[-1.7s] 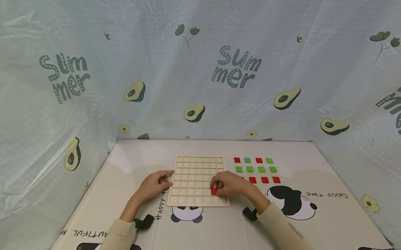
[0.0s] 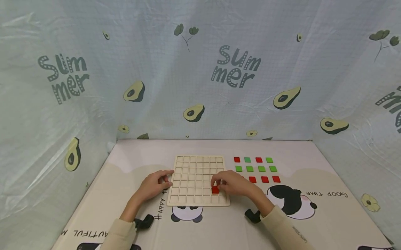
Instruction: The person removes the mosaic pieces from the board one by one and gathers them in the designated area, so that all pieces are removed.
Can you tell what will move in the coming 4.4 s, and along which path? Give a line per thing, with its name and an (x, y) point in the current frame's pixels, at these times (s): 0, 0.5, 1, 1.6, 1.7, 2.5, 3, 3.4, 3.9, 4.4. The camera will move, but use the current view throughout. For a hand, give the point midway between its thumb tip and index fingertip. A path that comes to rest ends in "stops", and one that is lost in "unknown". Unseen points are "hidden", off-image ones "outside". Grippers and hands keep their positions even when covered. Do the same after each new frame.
red square mosaic tile: (215, 190) (230, 183) (245, 186) (244, 191) stops
right hand: (213, 186) (228, 180) (244, 182) (241, 189) (241, 189) (240, 192) (240, 191) (242, 189) (242, 186) (241, 186)

